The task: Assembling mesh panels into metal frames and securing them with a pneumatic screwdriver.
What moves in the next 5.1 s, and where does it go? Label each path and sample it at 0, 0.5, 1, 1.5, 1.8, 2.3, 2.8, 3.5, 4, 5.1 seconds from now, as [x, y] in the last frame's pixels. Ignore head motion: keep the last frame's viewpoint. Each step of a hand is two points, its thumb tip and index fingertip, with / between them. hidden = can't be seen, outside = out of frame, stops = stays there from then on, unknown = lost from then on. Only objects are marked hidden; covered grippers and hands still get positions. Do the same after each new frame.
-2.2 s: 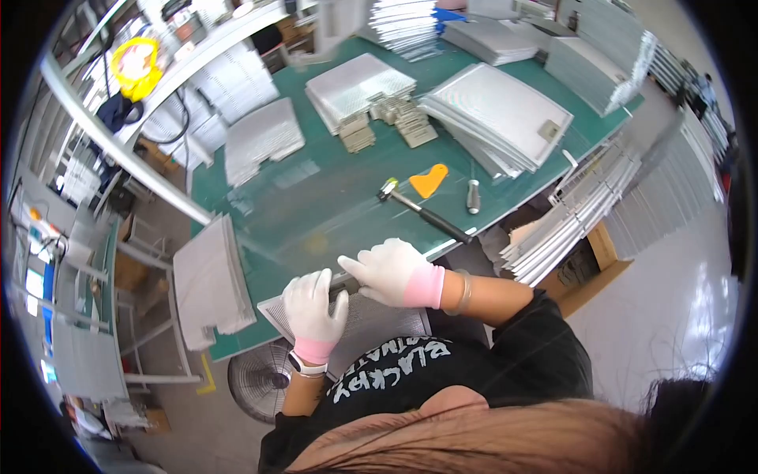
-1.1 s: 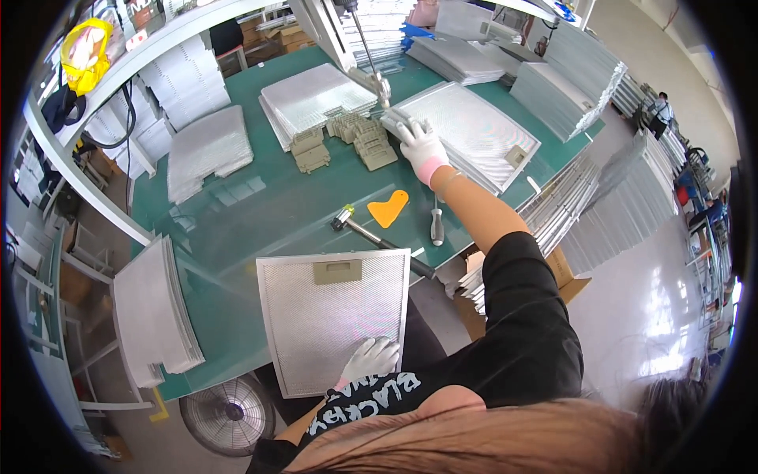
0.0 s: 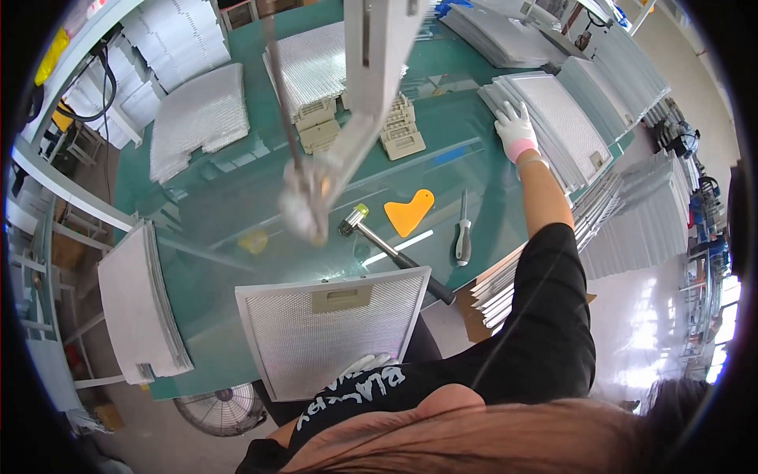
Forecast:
framed mesh filter panel: [332, 335] [344, 330] [477, 167] [498, 156] [523, 121] [484, 142] [477, 158] [463, 155] stops
thin notched mesh sheet: [136, 303] [136, 303] [136, 303] [136, 303] [136, 303] [135, 305] [136, 304] [164, 281] [197, 273] [270, 273]
thin notched mesh sheet: hidden hidden hidden hidden hidden hidden hidden [110, 308] [146, 311] [144, 309]
left hand: [388, 366]/[396, 353] [361, 383]/[367, 369] [194, 353]/[165, 344] [194, 355]/[162, 346] [195, 356]/[162, 347] [177, 351]/[155, 346] [175, 352]/[147, 350] [201, 351]/[171, 343] [241, 384]/[238, 383] [198, 317]/[193, 296]
right hand: [505, 134]/[500, 122] [415, 287]/[392, 254] [524, 221]/[523, 204] [504, 222]/[514, 213] [525, 198]/[541, 192] [490, 202]/[503, 198] [472, 216]/[478, 214] [332, 315]/[318, 288] [229, 320]/[225, 275] [334, 261]/[323, 230]

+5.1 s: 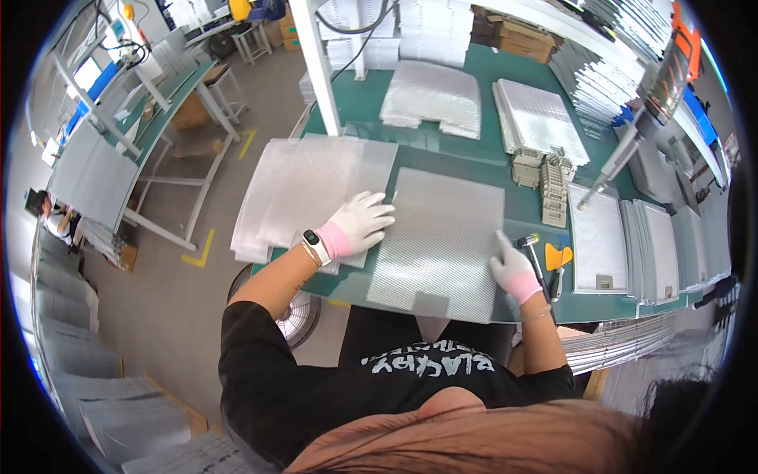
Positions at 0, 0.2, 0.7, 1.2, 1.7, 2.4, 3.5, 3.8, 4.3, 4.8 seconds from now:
thin notched mesh sheet: [438, 243] [436, 242] [441, 229] [441, 231] [449, 228] [446, 228] [459, 230] [456, 231] hidden hidden
thin notched mesh sheet: [332, 199] [308, 200] [292, 214] stops
notched metal mesh sheet: [432, 96] [432, 96] [432, 96] [433, 97] [442, 96] [436, 93] [449, 223] [448, 227] [446, 226] [449, 218]
left hand: [383, 236]/[390, 219] [372, 218]/[372, 201] [392, 266]/[399, 235] [415, 280]/[411, 248] [422, 275]/[417, 244] [419, 276]/[414, 244] [399, 271]/[381, 255] [398, 270]/[381, 252] [397, 273]/[380, 253] [404, 261]/[408, 238]
right hand: [497, 262]/[499, 237] [492, 213]/[496, 193] [462, 122]/[484, 118] [480, 108]/[477, 106] [487, 107]/[497, 104] [471, 97]/[487, 84] [494, 273]/[499, 252] [489, 273]/[495, 252] [486, 274]/[494, 249] [531, 136]/[551, 137]

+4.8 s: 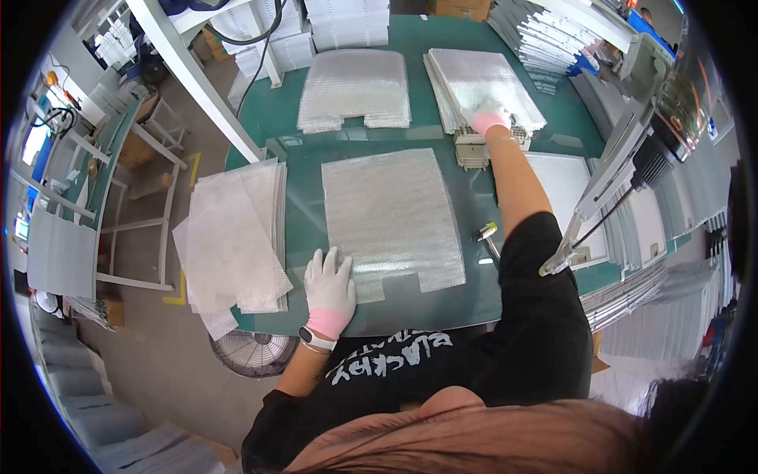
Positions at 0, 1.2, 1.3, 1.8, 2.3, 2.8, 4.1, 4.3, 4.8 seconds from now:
shiny corrugated mesh sheet: [486, 87] [394, 232] [395, 228] [395, 211] [393, 217] [397, 238] [397, 270] stops
beige plastic latch: hidden hidden hidden hidden hidden [471, 153] [409, 331] [411, 333] [404, 339]
left hand: [349, 281]/[347, 257] [359, 275]/[339, 247] [360, 274]/[331, 244] [365, 259]/[338, 226] [367, 260]/[340, 228] [365, 284]/[359, 252] [381, 335]/[393, 331] [391, 336]/[399, 336] [391, 335]/[398, 343]
right hand: [467, 107]/[492, 102] [459, 259]/[476, 216] [459, 258]/[477, 215] [455, 244]/[471, 210] [448, 245]/[454, 228] [469, 159]/[479, 142] [405, 341]/[407, 340] [408, 341]/[408, 341] [428, 325]/[421, 329]

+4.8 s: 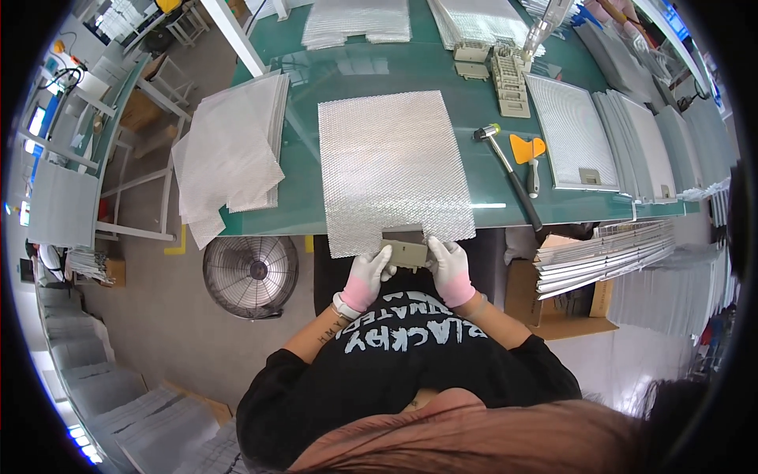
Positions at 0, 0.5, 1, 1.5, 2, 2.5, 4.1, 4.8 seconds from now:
shiny corrugated mesh sheet: [393, 168] [390, 166] [404, 189] [410, 195] [410, 197] [407, 176] [394, 141] [394, 141]
beige plastic latch: [404, 254] [404, 244] [449, 255] [455, 263] [459, 260] [432, 235] [405, 194] [405, 194]
bendable aluminum frame strip: hidden hidden hidden hidden hidden hidden [415, 243] [411, 313]
left hand: [389, 247]/[397, 259] [401, 270]/[414, 265] [449, 237]/[456, 201] [446, 250]/[457, 217] [439, 253]/[454, 222] [425, 218]/[441, 194] [270, 201]/[303, 179] [329, 236]/[333, 220]
right hand: [431, 238]/[423, 245] [410, 252]/[397, 258] [465, 240]/[454, 238] [453, 250]/[447, 252] [455, 248]/[450, 248] [424, 252]/[417, 249] [561, 253]/[549, 251] [497, 125]/[485, 125]

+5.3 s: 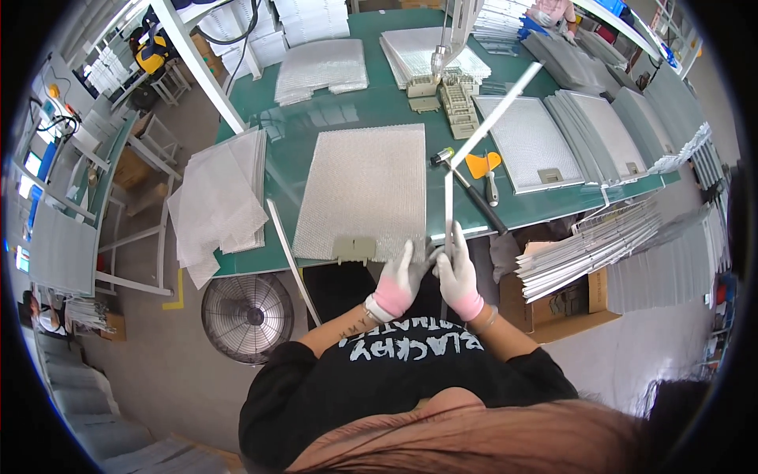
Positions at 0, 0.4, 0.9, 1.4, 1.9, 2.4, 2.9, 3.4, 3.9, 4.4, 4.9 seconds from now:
shiny corrugated mesh sheet: [365, 192] [341, 159] [370, 152] [354, 136] [351, 151] [356, 153] [366, 144] [364, 116] [346, 146] [285, 140] [322, 26]
beige plastic latch: [354, 248] [357, 202] [372, 195] [357, 178] [360, 191] [364, 195] [375, 190] [375, 197] [351, 201] [305, 237] [349, 139]
bendable aluminum frame strip: [449, 225] [440, 265] [444, 266] [444, 254] [445, 248] [447, 251] [455, 248] [461, 259] [447, 255] [423, 269] [458, 198]
left hand: [409, 246]/[426, 240] [402, 174]/[415, 174] [425, 187]/[429, 188] [407, 161]/[412, 159] [411, 170]/[422, 169] [339, 221]/[343, 209] [307, 204]/[304, 191] [290, 215]/[295, 198] [270, 216]/[281, 212] [212, 264]/[224, 237] [248, 168]/[240, 146]
right hand: [443, 254]/[457, 222] [435, 226]/[433, 202] [430, 224]/[429, 197] [438, 220]/[436, 199] [424, 178]/[415, 161] [413, 175]/[419, 178] [436, 175]/[432, 175] [449, 185]/[441, 168] [423, 181]/[419, 168] [383, 204]/[378, 188] [450, 104]/[472, 120]

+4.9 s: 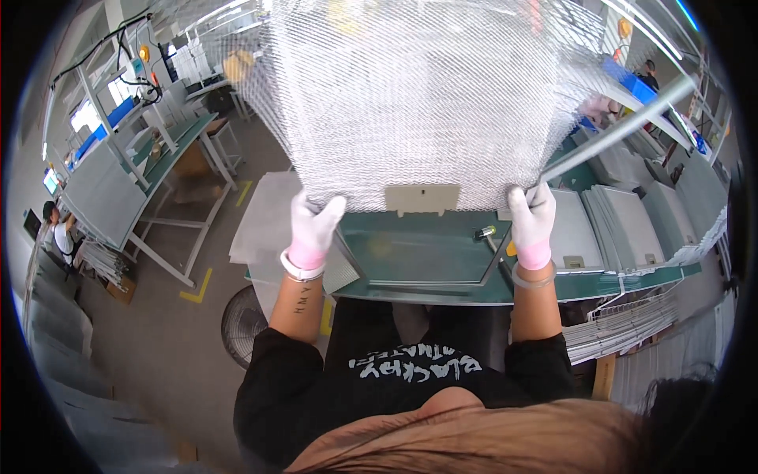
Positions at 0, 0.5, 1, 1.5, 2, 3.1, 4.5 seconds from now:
shiny corrugated mesh sheet: [417, 101] [456, 93] [451, 145] [455, 144] [442, 220] [434, 326] [443, 216]
beige plastic latch: [422, 198] [444, 192] [440, 229] [445, 227] [433, 267] [431, 267] hidden
bendable aluminum frame strip: [495, 258] [501, 248] [510, 242] [504, 247] [520, 236] [509, 290] [516, 217]
left hand: [343, 196]/[341, 176] [382, 191]/[380, 183] [365, 174]/[365, 160] [374, 180]/[373, 164] [377, 243]/[378, 228] [387, 301]/[409, 284] [370, 214]/[366, 210]
right hand: [503, 187]/[516, 202] [512, 197]/[517, 203] [526, 197]/[527, 184] [523, 192]/[531, 209] [493, 247]/[495, 238] [534, 344]/[531, 328] [528, 200]/[521, 199]

